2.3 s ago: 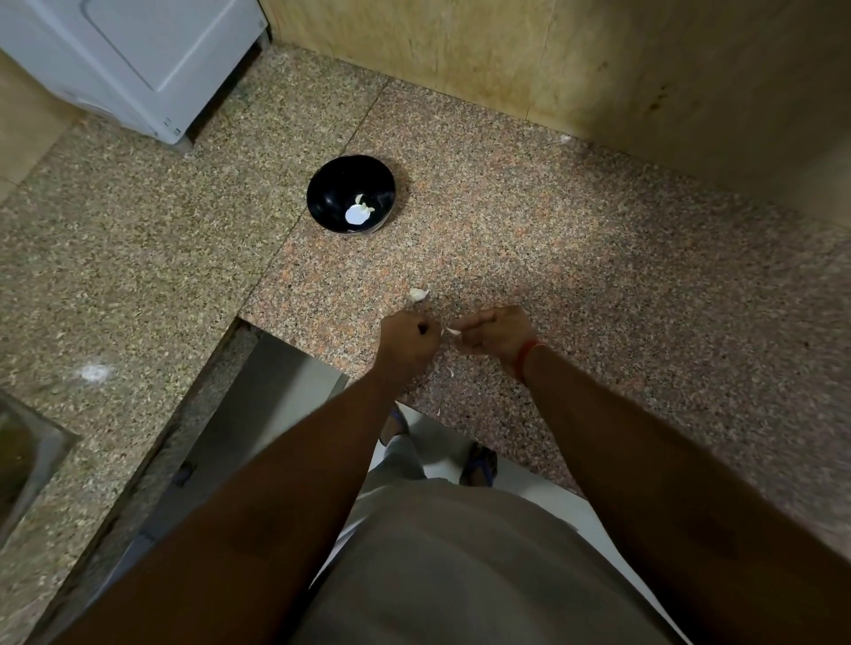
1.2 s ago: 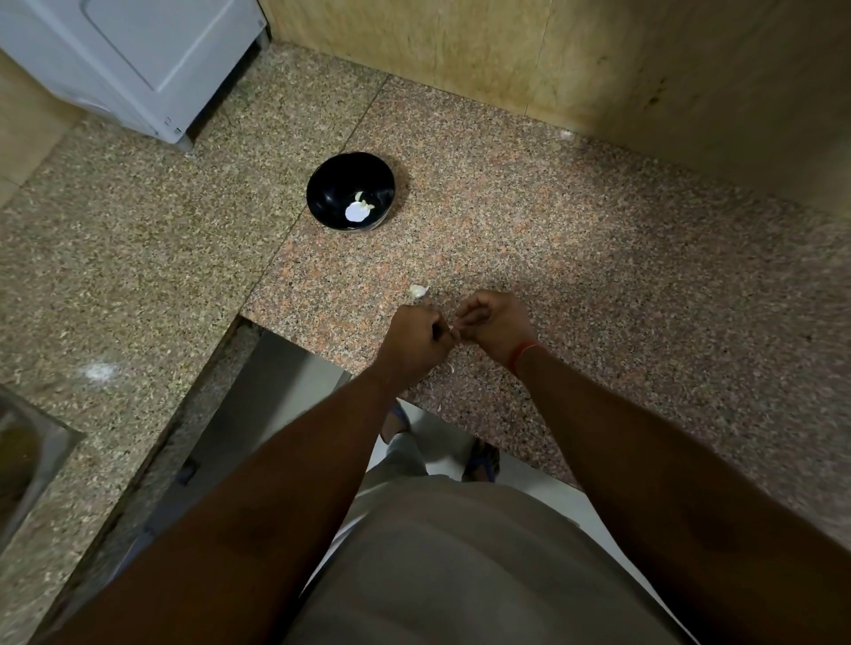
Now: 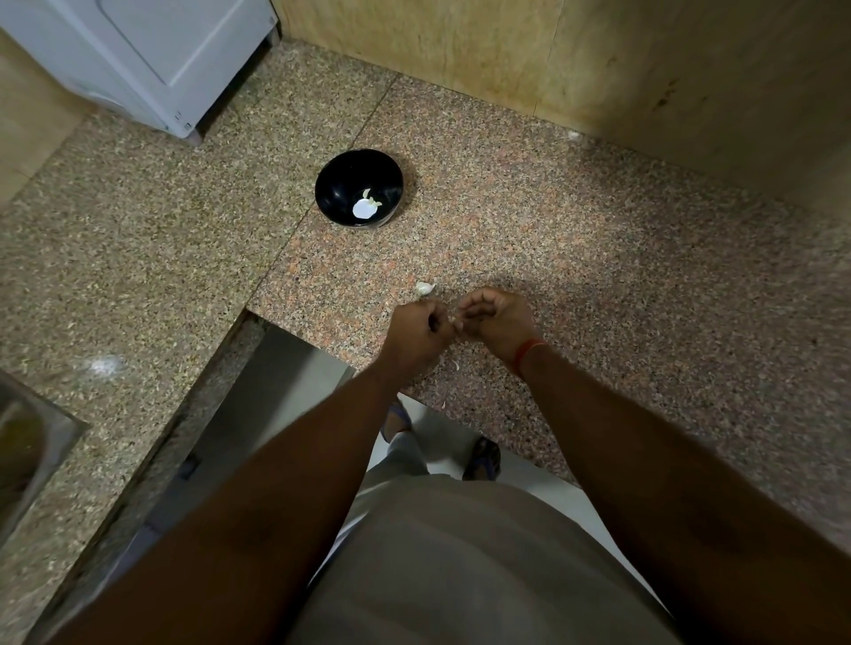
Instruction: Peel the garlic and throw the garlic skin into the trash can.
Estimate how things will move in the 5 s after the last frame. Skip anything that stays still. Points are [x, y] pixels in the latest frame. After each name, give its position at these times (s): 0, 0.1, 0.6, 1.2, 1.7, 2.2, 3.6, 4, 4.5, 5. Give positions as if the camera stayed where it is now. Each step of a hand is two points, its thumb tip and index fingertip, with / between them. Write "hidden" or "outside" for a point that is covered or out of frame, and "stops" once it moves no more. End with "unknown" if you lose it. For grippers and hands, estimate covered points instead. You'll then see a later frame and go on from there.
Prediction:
garlic clove: [455, 323] [451, 318] [446, 318] [450, 317] [464, 318] [464, 323] [489, 311] stops
papery garlic skin: hidden hidden [442, 342] [446, 337] [448, 332] hidden [457, 356] [448, 369] [453, 358] [455, 377]
left hand: [447, 323]/[438, 334] [447, 320]/[434, 336] [438, 316]/[428, 340] [438, 317]/[442, 337] [434, 330]/[433, 337] [458, 326]/[456, 330] [437, 359]/[439, 353] [433, 361]/[435, 358] [443, 388]/[432, 369] [437, 395]/[443, 386]
right hand: [460, 330]/[462, 314] [458, 329]/[454, 314] [455, 328]/[456, 316] [454, 327]/[459, 317] [465, 326]/[466, 318] [470, 333]/[467, 325] [465, 373]/[451, 347] [451, 377]/[448, 354] [478, 372]/[464, 368] [476, 380]/[462, 384]

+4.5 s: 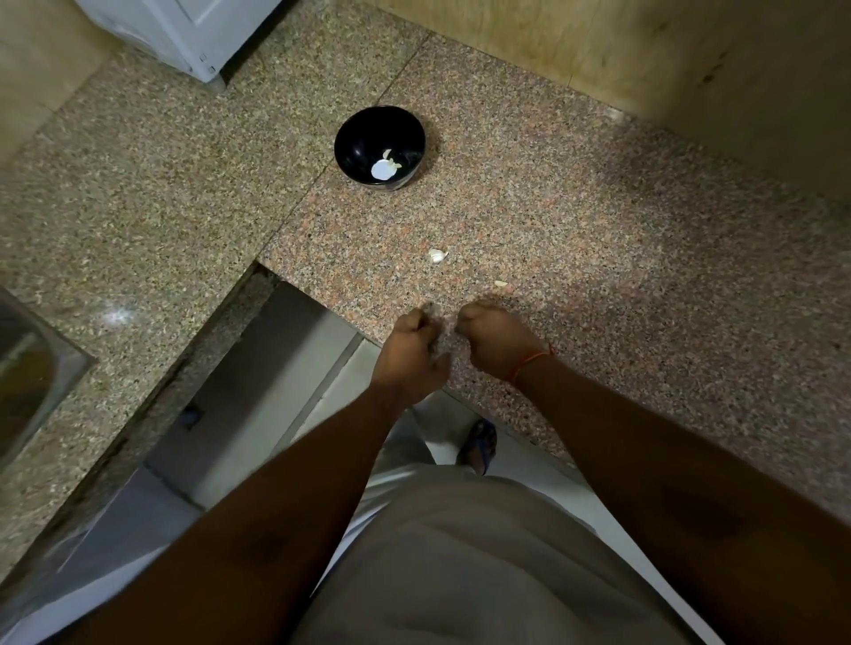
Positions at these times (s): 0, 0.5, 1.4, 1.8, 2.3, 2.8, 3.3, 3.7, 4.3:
papery garlic skin: [459, 327] [459, 346] [429, 380] [415, 394] [193, 495] [105, 618] [210, 574] hidden hidden
left hand: [446, 357]/[437, 337] [439, 363]/[446, 354] [427, 370]/[436, 368] [377, 398]/[386, 396] [185, 518]/[194, 511] outside/[128, 644] [224, 579]/[216, 576] [200, 608]/[212, 584] [207, 598]/[214, 576]
right hand: [483, 344]/[469, 339] [480, 352]/[465, 354] [489, 375]/[482, 379] [422, 398]/[411, 396] [195, 508]/[189, 492] [121, 624]/[107, 618] [224, 566]/[209, 574] [239, 568]/[228, 565] [222, 588]/[219, 577]

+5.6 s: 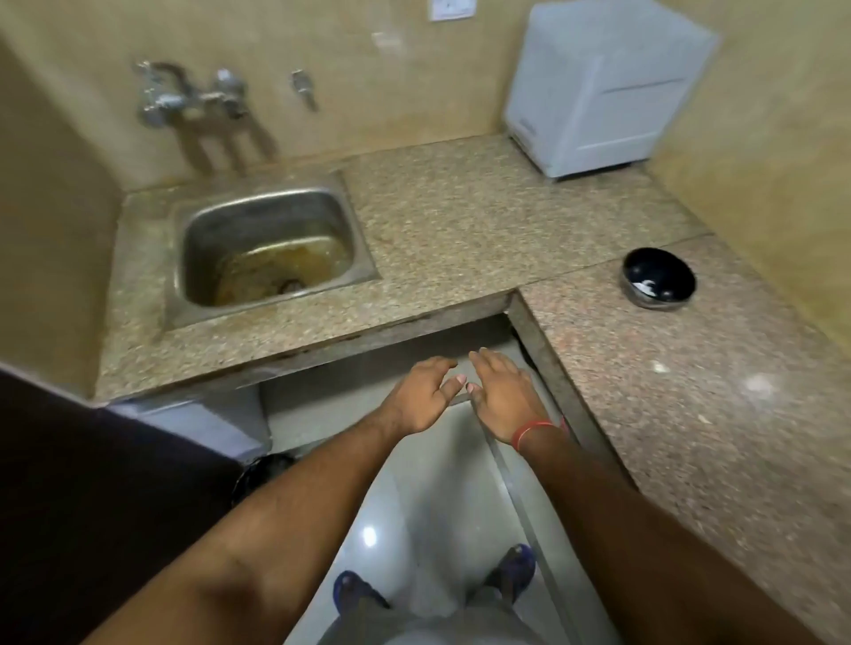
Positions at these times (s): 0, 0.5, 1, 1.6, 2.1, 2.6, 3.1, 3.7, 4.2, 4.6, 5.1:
garlic clove: hidden hidden [699, 422] [684, 314] [651, 303] stops
left hand: [463, 374]/[454, 367] [682, 381]/[666, 375] [668, 411]/[668, 367] [636, 348]/[638, 319] [633, 341]/[637, 326] [664, 378]/[660, 370] [662, 372]/[659, 368] [666, 369]/[663, 365] [673, 370]/[676, 365] [684, 369]/[671, 369] [666, 364]/[662, 370]
right hand: [474, 383]/[475, 351] [693, 406]/[696, 371] [721, 428]/[712, 411] [700, 312]/[689, 308] [691, 309]/[682, 302] [664, 373]/[664, 374] [670, 379]/[678, 366] [670, 375]/[677, 365] [678, 383]/[683, 365] [678, 373]/[680, 362] [678, 372]/[683, 361]

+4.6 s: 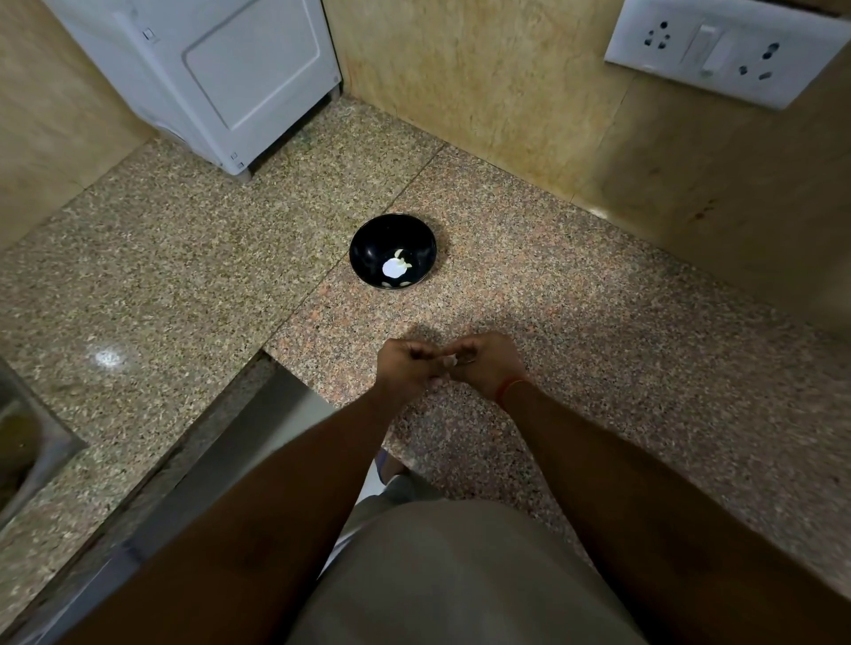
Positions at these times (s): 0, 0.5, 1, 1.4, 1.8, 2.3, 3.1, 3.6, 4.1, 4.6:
partial white garlic bulb: [449, 359] [450, 355] [466, 351] stops
garlic clove: hidden hidden [437, 353] [436, 370] [453, 404] [466, 435] stops
left hand: [450, 362]/[441, 366] [438, 357]/[437, 367] [428, 363]/[435, 368] [434, 376]/[441, 387] [451, 405]/[448, 405] [455, 434]/[455, 440] [452, 431]/[451, 445] [453, 430]/[450, 443] [456, 432]/[450, 442] [455, 439]/[457, 447]
right hand: [446, 371]/[444, 356] [446, 370]/[448, 350] [462, 361]/[460, 346] [466, 374]/[465, 352] [463, 411]/[460, 411] [483, 440]/[479, 445] [470, 434]/[473, 437] [473, 432]/[475, 437] [474, 431]/[474, 435] [472, 435]/[463, 428]

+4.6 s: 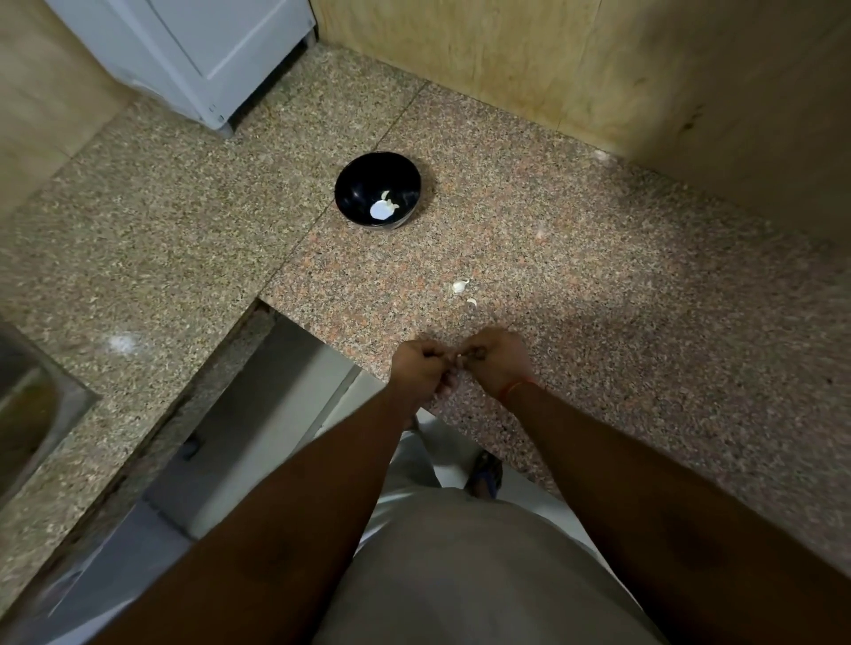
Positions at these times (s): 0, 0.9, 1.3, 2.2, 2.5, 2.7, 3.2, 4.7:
garlic clove: [457, 358] [462, 348] [465, 343] stops
left hand: [449, 366]/[452, 373] [455, 352]/[451, 362] [451, 348]/[444, 363] [456, 349]/[459, 354] stops
right hand: [466, 361]/[457, 355] [467, 358]/[468, 353] [468, 353]/[472, 342] [474, 354]/[472, 342] [477, 352]/[471, 342] stops

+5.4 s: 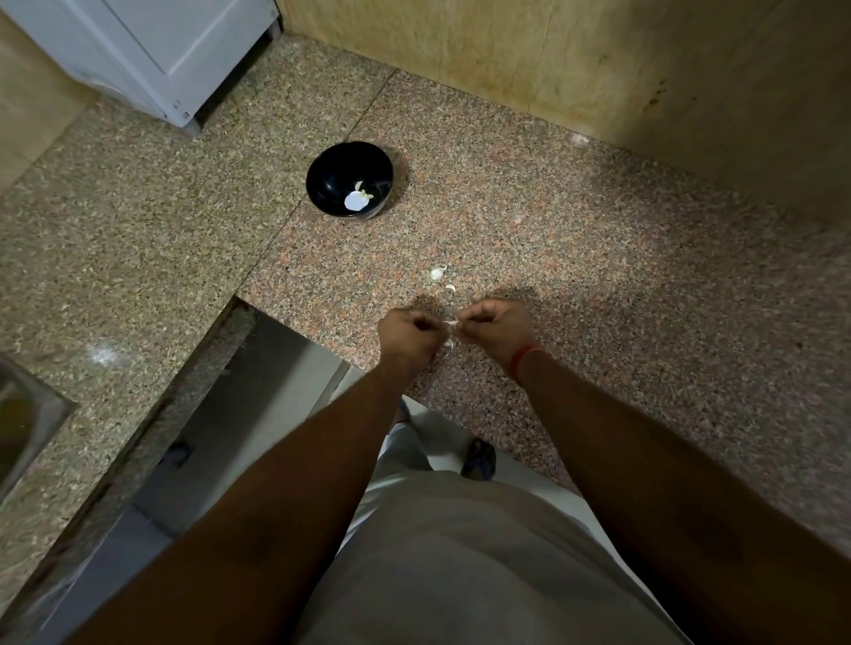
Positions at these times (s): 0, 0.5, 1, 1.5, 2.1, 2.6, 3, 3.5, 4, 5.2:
garlic clove: [452, 322] [452, 326] [449, 324] [447, 319] [459, 315] [453, 322] [459, 323] [481, 313] [483, 312] hidden
papery garlic skin: [449, 343] [449, 343] [449, 343] [449, 343] [449, 343] [449, 343] [449, 343] [449, 343] [445, 345] [262, 514]
left hand: [441, 334]/[443, 334] [442, 329]/[441, 343] [440, 329]/[435, 343] [440, 327]/[440, 334] [427, 329]/[429, 339] [446, 328]/[450, 328] [442, 331]/[447, 332] [438, 350]/[459, 330] [422, 347]/[432, 336] [267, 503]/[275, 504]
right hand: [462, 331]/[464, 323] [461, 328]/[458, 325] [458, 330]/[457, 325] [455, 331]/[455, 320] [460, 324]/[457, 315] [457, 329]/[456, 322] [465, 327]/[466, 322] [495, 320]/[481, 302] [447, 360]/[451, 345] [292, 490]/[289, 480]

